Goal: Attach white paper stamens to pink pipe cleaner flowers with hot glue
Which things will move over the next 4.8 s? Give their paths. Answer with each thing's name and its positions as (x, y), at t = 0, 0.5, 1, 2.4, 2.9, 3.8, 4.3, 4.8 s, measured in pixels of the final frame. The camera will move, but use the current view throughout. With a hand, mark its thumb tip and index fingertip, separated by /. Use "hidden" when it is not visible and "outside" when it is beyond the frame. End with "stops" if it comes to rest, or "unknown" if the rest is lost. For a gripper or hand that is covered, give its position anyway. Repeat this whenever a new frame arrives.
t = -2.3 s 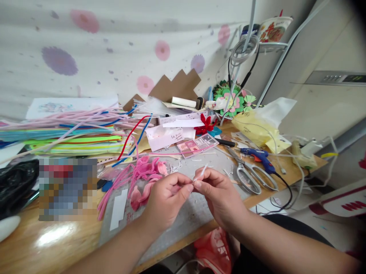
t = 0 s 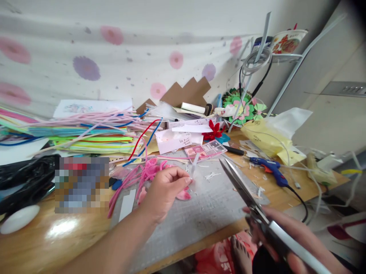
large silver scissors: (252, 211) (243, 220) (243, 219) (249, 184) (244, 181) (249, 186) stops
small white paper piece: (192, 171) (196, 184) (197, 185) (200, 187) (171, 200) hidden hidden hidden
left hand: (190, 178)/(189, 182) (194, 185)/(194, 188) (195, 188)/(195, 190) (194, 181)/(193, 185) (167, 196)/(167, 201) (181, 176)/(184, 181) (177, 166)/(183, 164) (186, 212)/(188, 214)

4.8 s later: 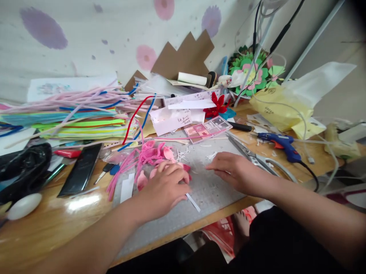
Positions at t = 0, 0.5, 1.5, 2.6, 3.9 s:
left hand: (186, 194)/(188, 196) (178, 174)/(181, 176) (184, 182)/(183, 184) (182, 177)/(178, 187) (188, 197)/(187, 200)
right hand: (216, 172)/(206, 174) (219, 198)/(211, 201) (183, 176)/(186, 183) (233, 144)/(230, 146) (217, 128)/(216, 130)

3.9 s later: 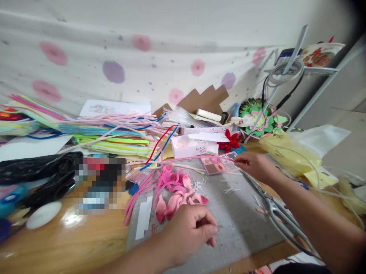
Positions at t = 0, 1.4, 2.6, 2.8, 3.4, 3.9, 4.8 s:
blue hot glue gun: (300, 185) (300, 185) (297, 182) (310, 175) (259, 210) (259, 208) (309, 181)
narrow white paper strip: hidden hidden (212, 206) (209, 202) (203, 200) (206, 203) (205, 199)
left hand: (216, 231)/(215, 235) (214, 223)/(212, 232) (210, 208)/(209, 214) (208, 204)/(207, 215) (203, 201)/(204, 203) (203, 205)/(206, 204) (205, 200)/(205, 210)
right hand: (236, 162)/(234, 164) (216, 219)/(218, 223) (299, 188)/(301, 188) (300, 188)/(301, 190) (253, 229)/(251, 224) (254, 230)/(250, 222) (297, 185)/(299, 189)

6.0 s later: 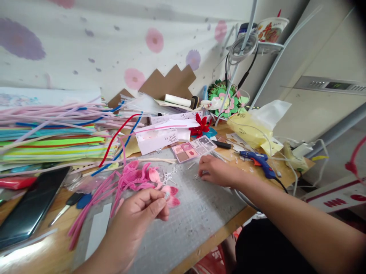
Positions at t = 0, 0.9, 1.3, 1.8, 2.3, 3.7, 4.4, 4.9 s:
narrow white paper strip: (167, 196) (165, 195) (165, 196) (165, 197) (169, 205) (172, 219) (174, 222) (172, 225)
thin white paper stamen: hidden (199, 175) (200, 174) (188, 189) (173, 205) (176, 227) (177, 232) (176, 234)
left hand: (166, 196)/(167, 208) (166, 196)/(165, 209) (165, 197)/(165, 210) (165, 197)/(165, 211) (166, 206)/(164, 221) (166, 222)/(166, 229) (169, 224)/(167, 233) (169, 225)/(164, 233)
right hand: (204, 178)/(200, 179) (202, 170)/(200, 171) (207, 171)/(204, 172) (183, 192)/(189, 200) (169, 212)/(172, 217) (171, 218)/(174, 218) (171, 208)/(174, 223) (171, 226)/(172, 222)

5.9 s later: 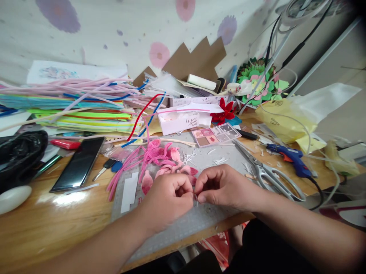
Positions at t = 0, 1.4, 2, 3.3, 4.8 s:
narrow white paper strip: (195, 197) (194, 194) (196, 196) (194, 191) (188, 183)
thin white paper stamen: (197, 202) (197, 201) (198, 203) (197, 198) (192, 180)
left hand: (188, 196)/(188, 203) (189, 195)/(188, 203) (190, 197)/(191, 203) (187, 195)/(190, 203) (191, 180)/(191, 192)
right hand: (197, 202)/(197, 196) (195, 197)/(195, 195) (195, 197)/(196, 198) (198, 190)/(198, 193) (196, 182)/(188, 183)

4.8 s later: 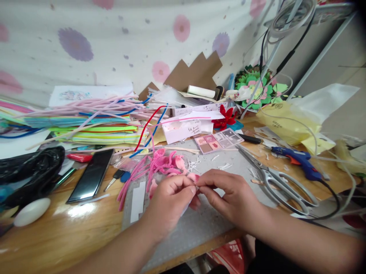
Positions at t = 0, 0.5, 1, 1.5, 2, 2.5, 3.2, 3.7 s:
narrow white paper strip: (193, 190) (184, 204) (188, 204) (187, 199) (186, 203) hidden hidden hidden
thin white paper stamen: (197, 186) (198, 185) (199, 183) (200, 181) (200, 184) (207, 189) (214, 201) (209, 193)
left hand: (197, 187)/(197, 198) (196, 187)/(194, 195) (196, 186)/(196, 194) (195, 184)/(196, 194) (197, 184)/(197, 192) (198, 186)/(199, 193) (204, 192)/(205, 202) (200, 188)/(202, 194)
right hand: (201, 189)/(194, 190) (205, 189)/(193, 186) (205, 192)/(193, 187) (205, 181)/(196, 177) (203, 183)/(200, 180) (251, 163)/(249, 168) (211, 189)/(211, 195) (247, 162)/(248, 177)

